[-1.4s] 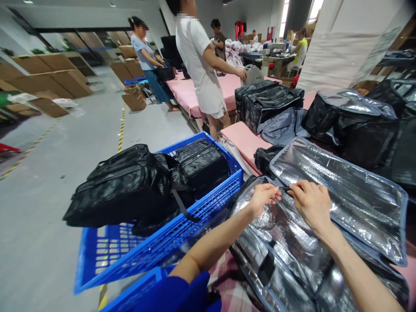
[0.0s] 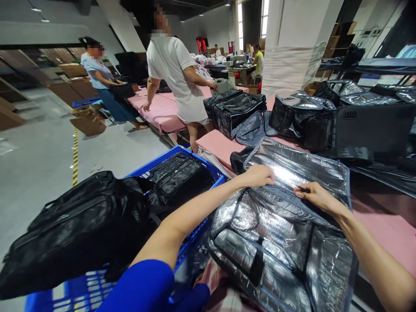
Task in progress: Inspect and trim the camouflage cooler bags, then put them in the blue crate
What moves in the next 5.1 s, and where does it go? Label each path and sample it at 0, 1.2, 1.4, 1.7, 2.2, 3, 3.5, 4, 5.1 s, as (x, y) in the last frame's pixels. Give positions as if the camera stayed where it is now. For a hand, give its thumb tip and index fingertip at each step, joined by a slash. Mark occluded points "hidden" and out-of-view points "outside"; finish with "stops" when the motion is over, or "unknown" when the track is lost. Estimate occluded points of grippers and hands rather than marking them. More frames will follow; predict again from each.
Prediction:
small black thread snips: (302, 190) (298, 188) (298, 190) (308, 197) (308, 195) (301, 198) (304, 197) (303, 197) (291, 196)
left hand: (273, 183)/(273, 186) (280, 185)/(279, 188) (279, 185)/(279, 188) (279, 184)/(278, 187) (293, 197)/(286, 197) (292, 199)/(287, 199) (287, 191)/(277, 192) (275, 198)/(273, 201) (281, 197)/(282, 201)
right hand: (293, 193)/(299, 198) (298, 189)/(296, 188) (299, 189)/(296, 191) (303, 197)/(302, 192) (299, 196)/(307, 202) (316, 197)/(306, 196) (313, 197)/(310, 196) (312, 199)/(310, 197) (295, 196)/(293, 195)

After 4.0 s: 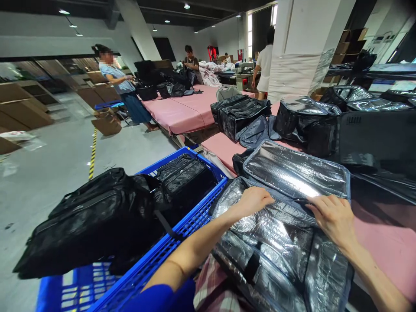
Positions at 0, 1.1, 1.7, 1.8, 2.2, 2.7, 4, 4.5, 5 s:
camouflage cooler bag with silver lining: (286, 225) (281, 226) (282, 223) (282, 222) (280, 221) (278, 218) (286, 222) (286, 228) (286, 223)
small black thread snips: (302, 201) (289, 200) (291, 196) (287, 193) (281, 187) (274, 180) (299, 207) (317, 206) (295, 199)
left hand: (273, 201)/(271, 204) (280, 201)/(281, 205) (267, 183)/(267, 182) (267, 181)/(267, 183) (266, 181)/(266, 182) (266, 180)/(267, 181) (277, 193)/(276, 202) stops
right hand: (310, 204)/(308, 201) (293, 200)/(292, 199) (296, 196)/(295, 193) (292, 192)/(291, 190) (284, 186)/(284, 185) (276, 181)/(277, 180) (306, 208)/(297, 206) (312, 207)/(311, 200) (297, 199)/(297, 198)

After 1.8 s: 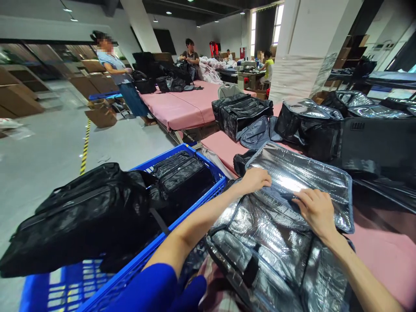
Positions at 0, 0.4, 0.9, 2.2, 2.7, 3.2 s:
small black thread snips: (291, 197) (284, 190) (277, 183) (302, 211) (320, 212) (298, 203)
left hand: (269, 183)/(269, 185) (268, 182)/(268, 184) (268, 182)/(269, 183) (280, 196)/(278, 205) stops
right hand: (296, 196)/(295, 193) (287, 190)/(287, 188) (280, 184)/(280, 183) (309, 213)/(300, 210) (316, 212)/(314, 204) (301, 203)/(300, 202)

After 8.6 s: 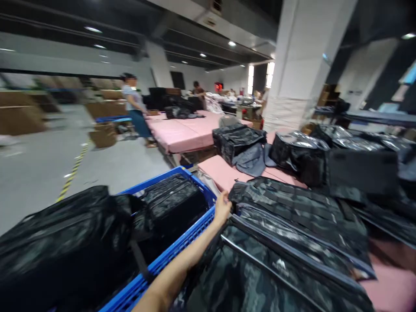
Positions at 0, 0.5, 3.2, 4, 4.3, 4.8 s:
camouflage cooler bag with silver lining: (283, 256) (279, 273) (255, 191) (310, 254) (301, 280) (299, 279)
left hand: (231, 196)/(228, 189) (287, 246)/(291, 235) (242, 214)/(241, 208) (328, 239)/(330, 238) (352, 255)/(357, 251) (381, 266)/(373, 264)

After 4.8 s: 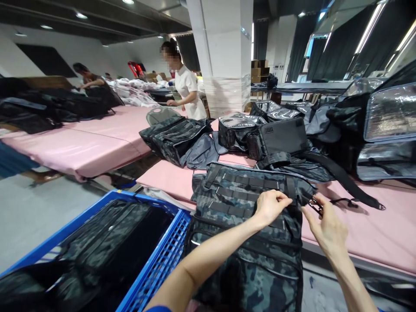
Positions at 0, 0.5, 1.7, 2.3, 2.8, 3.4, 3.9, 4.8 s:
small black thread snips: (315, 205) (310, 210) (306, 210) (307, 210) (308, 210) (308, 210) (307, 210) (298, 211)
left hand: (290, 201)/(288, 201) (285, 203)/(287, 205) (280, 204)/(284, 207) (284, 203)/(288, 207) (284, 203)/(289, 207) (285, 203)/(288, 207) (283, 205)/(287, 208) (280, 206)/(284, 209)
right hand: (305, 206)/(314, 196) (306, 211)/(309, 205) (308, 212)/(310, 206) (309, 212)/(312, 206) (309, 212)/(312, 205) (308, 211)/(312, 206) (308, 211)/(310, 206) (303, 211)/(301, 206)

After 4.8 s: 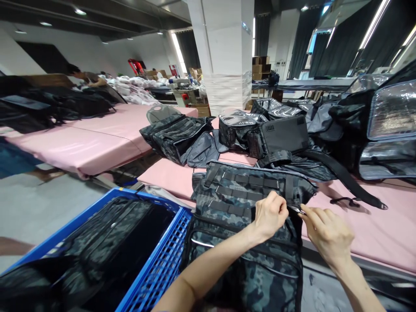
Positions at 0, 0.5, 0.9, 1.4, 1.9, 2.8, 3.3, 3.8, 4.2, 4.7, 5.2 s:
camouflage cooler bag with silver lining: (246, 237) (247, 236) (246, 236) (245, 234) (246, 234) (245, 235) (250, 230) (248, 220) (239, 216) (232, 212) (233, 211)
small black thread snips: (298, 211) (328, 216) (295, 208) (331, 195) (328, 196) (312, 201) (311, 202) (254, 188) (217, 179) (211, 181) (212, 180)
left hand: (281, 205)/(284, 209) (268, 229)/(267, 239) (280, 199)/(285, 191) (282, 191)/(288, 189) (297, 191)/(300, 190) (281, 197)/(282, 195) (293, 205)/(299, 201) (209, 180)/(206, 175) (203, 180)/(204, 182) stops
right hand: (303, 211)/(302, 206) (318, 216)/(323, 205) (296, 203)/(293, 199) (314, 190)/(315, 200) (311, 192)/(315, 188) (296, 200)/(297, 208) (297, 203)/(298, 202) unknown

